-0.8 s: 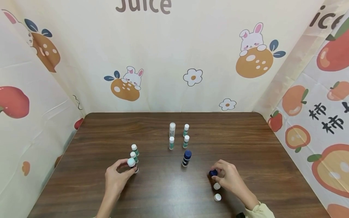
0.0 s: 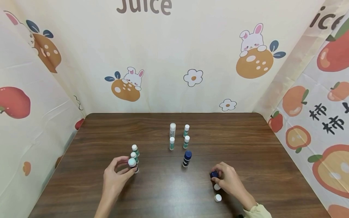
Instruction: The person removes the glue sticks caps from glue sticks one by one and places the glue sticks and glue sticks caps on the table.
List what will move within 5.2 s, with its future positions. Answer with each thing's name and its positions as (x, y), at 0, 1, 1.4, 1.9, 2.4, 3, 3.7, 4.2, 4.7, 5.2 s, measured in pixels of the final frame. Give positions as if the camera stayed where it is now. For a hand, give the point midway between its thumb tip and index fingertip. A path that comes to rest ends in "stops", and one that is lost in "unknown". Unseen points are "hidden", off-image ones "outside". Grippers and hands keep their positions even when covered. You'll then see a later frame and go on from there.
left hand: (131, 165) (134, 160) (140, 156) (154, 155) (166, 158) (176, 159) (184, 161) (187, 161) stops
right hand: (213, 178) (220, 173) (219, 170) (217, 165) (213, 162) (207, 159) (202, 158) (194, 156) (192, 157) (190, 156)

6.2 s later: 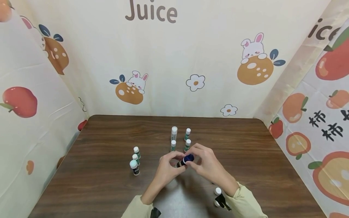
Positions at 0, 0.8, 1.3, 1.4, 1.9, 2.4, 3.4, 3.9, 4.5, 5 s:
large dark blue glue stick: (183, 163) (183, 165) (182, 165) (182, 165) (179, 166) (170, 168) (157, 172) (149, 176) (139, 179) (132, 177)
dark blue cap: (189, 159) (190, 161) (189, 161) (189, 161) (191, 158) (196, 156) (205, 157) (209, 159) (211, 163) (213, 165)
left hand: (187, 162) (187, 165) (185, 165) (185, 165) (181, 167) (171, 170) (158, 175) (149, 178) (139, 182) (132, 179)
right hand: (186, 161) (185, 164) (187, 163) (187, 163) (188, 161) (193, 159) (203, 161) (206, 162) (210, 166) (211, 167)

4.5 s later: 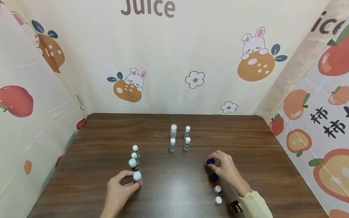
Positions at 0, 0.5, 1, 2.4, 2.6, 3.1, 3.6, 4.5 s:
large dark blue glue stick: (138, 179) (131, 176) (131, 177) hidden (132, 179) stops
left hand: (138, 181) (131, 178) (131, 178) (148, 155) (156, 153) (166, 149) (169, 147) (174, 146)
right hand: (210, 164) (211, 166) (211, 167) (216, 157) (212, 154) (205, 147) (194, 144) (183, 142)

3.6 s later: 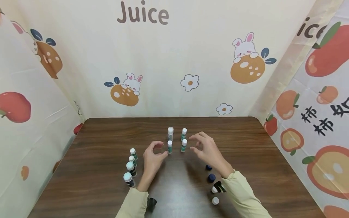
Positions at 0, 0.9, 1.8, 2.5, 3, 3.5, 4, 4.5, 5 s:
small green glue stick: (170, 148) (170, 148) (170, 145) (169, 147) (170, 147) (168, 147) (159, 147) (151, 149) (149, 151)
small white cap: (170, 143) (171, 144) (172, 141) (172, 143) (172, 143) (177, 140) (187, 143) (195, 152) (199, 160)
left hand: (165, 149) (171, 148) (172, 146) (172, 147) (171, 149) (168, 148) (159, 148) (151, 149) (149, 152)
right hand: (190, 145) (179, 144) (172, 142) (169, 144) (171, 145) (175, 142) (185, 146) (194, 154) (198, 162)

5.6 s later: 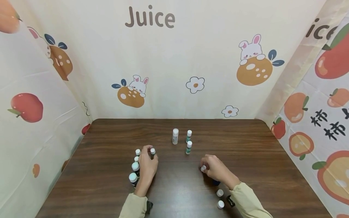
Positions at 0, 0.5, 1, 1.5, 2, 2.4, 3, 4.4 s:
left hand: (153, 152) (157, 147) (168, 144) (179, 146) (185, 148) (188, 148) stops
right hand: (203, 171) (208, 164) (211, 153) (207, 147) (202, 145) (194, 144) (190, 145) (188, 147)

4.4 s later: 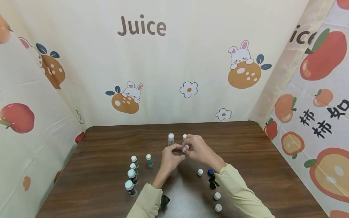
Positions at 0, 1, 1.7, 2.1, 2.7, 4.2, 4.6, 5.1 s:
small green glue stick: (183, 152) (175, 155) (165, 160) (158, 164) (152, 169) hidden (151, 171) (151, 171)
small white cap: (186, 148) (193, 147) (199, 150) (202, 155) (203, 162) (202, 166) stops
left hand: (185, 153) (176, 158) (165, 162) (158, 166) (152, 171) (166, 149) (169, 146) (170, 144)
right hand: (184, 150) (191, 150) (199, 153) (202, 157) (203, 163) (208, 154) (201, 148) (190, 142)

